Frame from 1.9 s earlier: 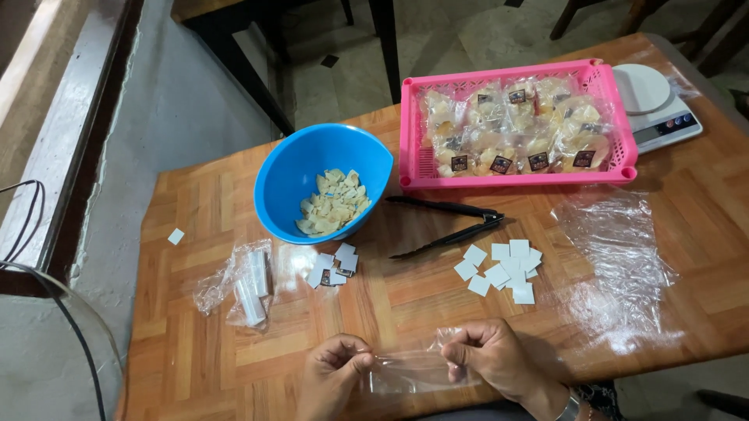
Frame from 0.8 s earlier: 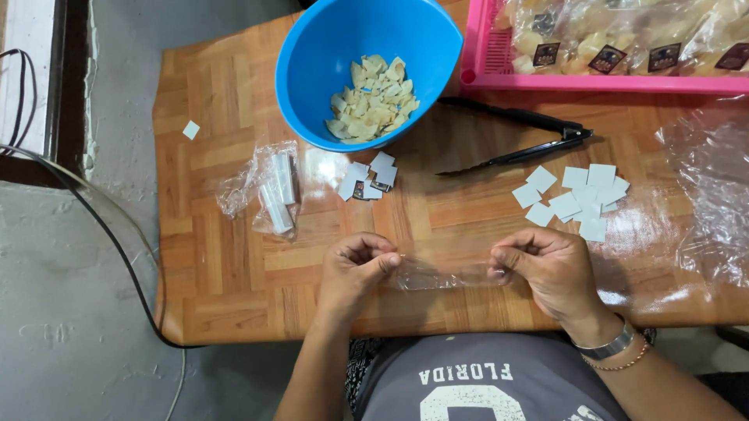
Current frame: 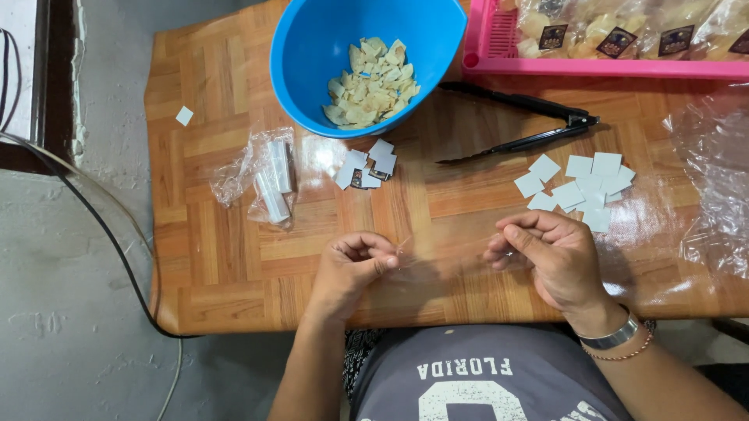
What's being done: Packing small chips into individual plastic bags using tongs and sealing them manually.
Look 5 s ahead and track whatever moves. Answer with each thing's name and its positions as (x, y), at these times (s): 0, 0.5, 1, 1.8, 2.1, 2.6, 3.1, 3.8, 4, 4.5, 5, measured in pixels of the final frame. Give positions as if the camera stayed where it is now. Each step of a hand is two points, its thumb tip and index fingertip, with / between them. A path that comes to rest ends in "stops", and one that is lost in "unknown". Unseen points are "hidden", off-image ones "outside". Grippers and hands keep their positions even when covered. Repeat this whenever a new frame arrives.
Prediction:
small clear plastic bag: (448, 251) (444, 254) (434, 267) (457, 293) (456, 307) (466, 284) (428, 240) (450, 228) (448, 233) (453, 255) (471, 271)
left hand: (401, 260)/(392, 247) (405, 252)/(397, 239) (386, 252)/(384, 248) (429, 286)/(429, 227) (502, 281)/(490, 264) (461, 270)/(476, 262) (499, 273)/(481, 254) (466, 264)/(467, 268) (462, 264)/(458, 269) (461, 273)/(455, 275) (476, 275)/(464, 276)
right hand: (509, 230)/(499, 225) (501, 233)/(498, 240) (487, 245)/(484, 250) (483, 256)/(496, 263) (472, 275)/(486, 281) (463, 271)/(495, 283) (481, 257)/(485, 263) (477, 269)/(490, 273) (473, 276)/(493, 287) (475, 280)/(480, 285) (491, 288)/(495, 304)

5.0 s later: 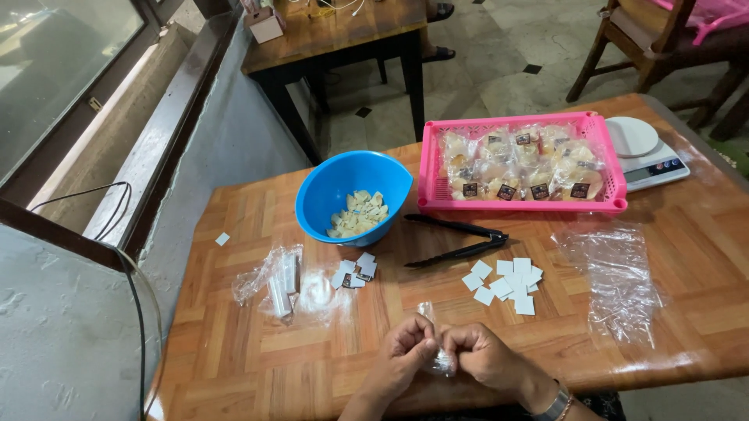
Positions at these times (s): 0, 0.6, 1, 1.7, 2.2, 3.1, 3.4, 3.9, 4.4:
small clear plastic bag: (434, 341) (424, 329) (427, 317) (423, 318) (436, 317) (430, 304) (440, 324) (443, 328) (445, 329)
left hand: (436, 339)/(428, 343) (423, 341)/(422, 325) (419, 327)/(418, 311) (417, 321)/(422, 321) (413, 323)/(421, 318) (436, 317)/(440, 311) (412, 308)/(396, 275) (408, 304)/(401, 310) (447, 367)/(441, 303)
right hand: (454, 362)/(456, 370) (442, 353)/(432, 342) (430, 339)/(432, 337) (439, 320)/(417, 302) (435, 335)/(435, 340) (439, 349)/(439, 334) (450, 355)/(427, 318) (451, 379)/(442, 302) (460, 348)/(445, 349)

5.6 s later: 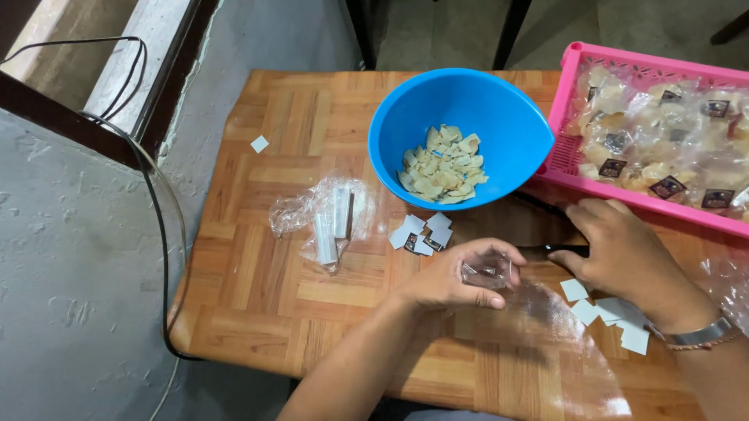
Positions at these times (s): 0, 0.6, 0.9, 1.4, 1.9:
black tongs: (554, 229) (534, 118) (469, 113) (474, 118) (488, 124)
right hand: (552, 257)/(567, 213) (544, 133)/(515, 113) (472, 131)/(470, 127) (475, 128)/(482, 129) (501, 126)/(500, 133)

